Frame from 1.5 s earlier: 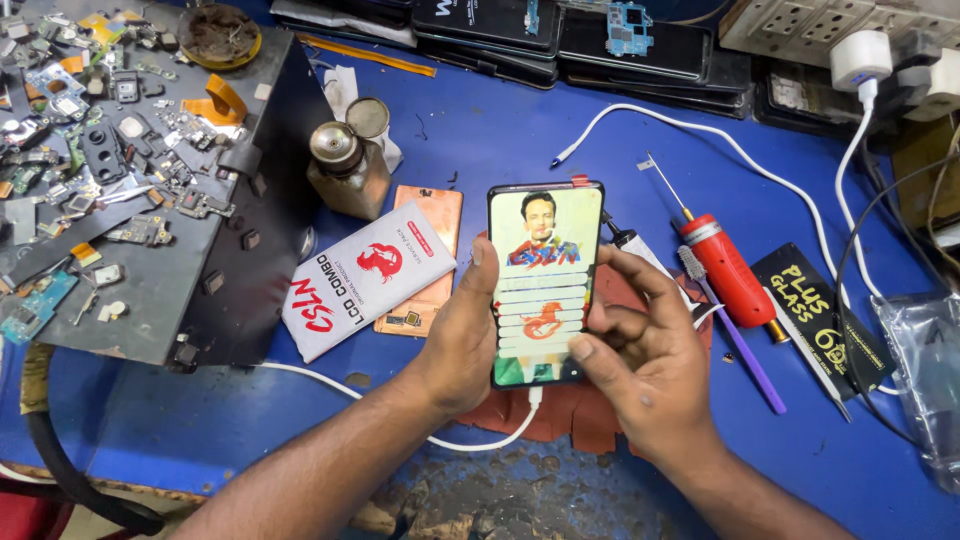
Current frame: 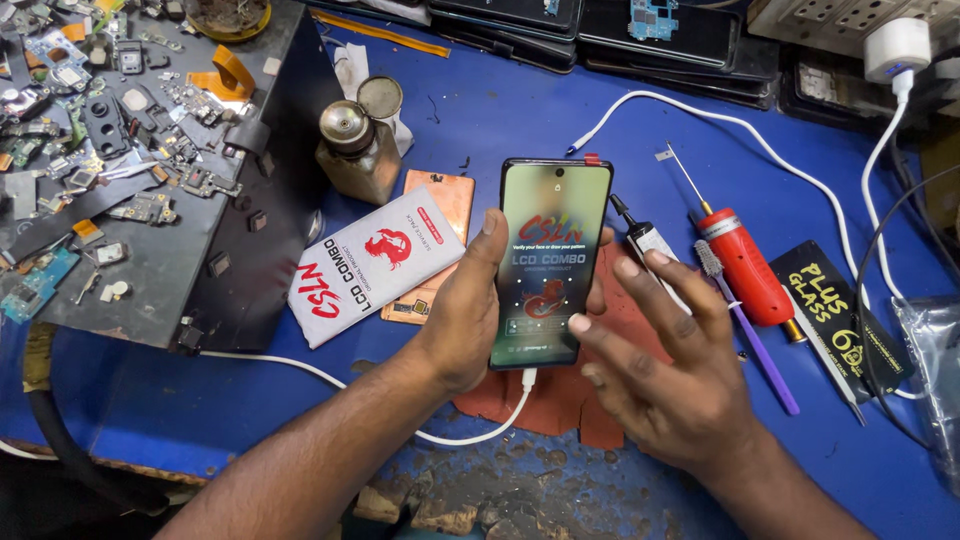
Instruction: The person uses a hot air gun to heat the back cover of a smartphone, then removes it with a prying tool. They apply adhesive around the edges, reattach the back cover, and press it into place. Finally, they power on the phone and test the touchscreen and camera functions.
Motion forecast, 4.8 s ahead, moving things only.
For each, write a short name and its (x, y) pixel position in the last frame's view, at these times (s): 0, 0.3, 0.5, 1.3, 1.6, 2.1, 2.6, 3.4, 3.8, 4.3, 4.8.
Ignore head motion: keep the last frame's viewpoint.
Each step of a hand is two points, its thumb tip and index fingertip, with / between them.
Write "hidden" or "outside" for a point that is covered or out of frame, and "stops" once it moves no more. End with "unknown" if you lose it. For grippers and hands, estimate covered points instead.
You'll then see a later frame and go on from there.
black smartphone with printed screen film: (547, 264) (549, 266) (550, 269) (552, 272) (552, 269) (561, 279) (570, 286) (570, 287) (567, 282) stops
left hand: (489, 211)/(596, 240) (487, 214)/(591, 231) (492, 218)/(593, 236) (495, 220)/(600, 242) (493, 219)/(595, 238) (502, 229)/(597, 250) (511, 231)/(606, 268) (519, 231)/(616, 266) (512, 230)/(603, 260) (511, 230)/(603, 269) (505, 224)/(605, 259)
right hand: (587, 360)/(583, 321) (556, 379)/(545, 339) (545, 374)/(533, 329) (571, 356)/(569, 314) (624, 331)/(625, 298) (618, 338)/(619, 305) (586, 371)/(573, 333) (587, 360)/(588, 310) (583, 368)/(577, 320) (567, 373)/(558, 333) (586, 363)/(581, 332)

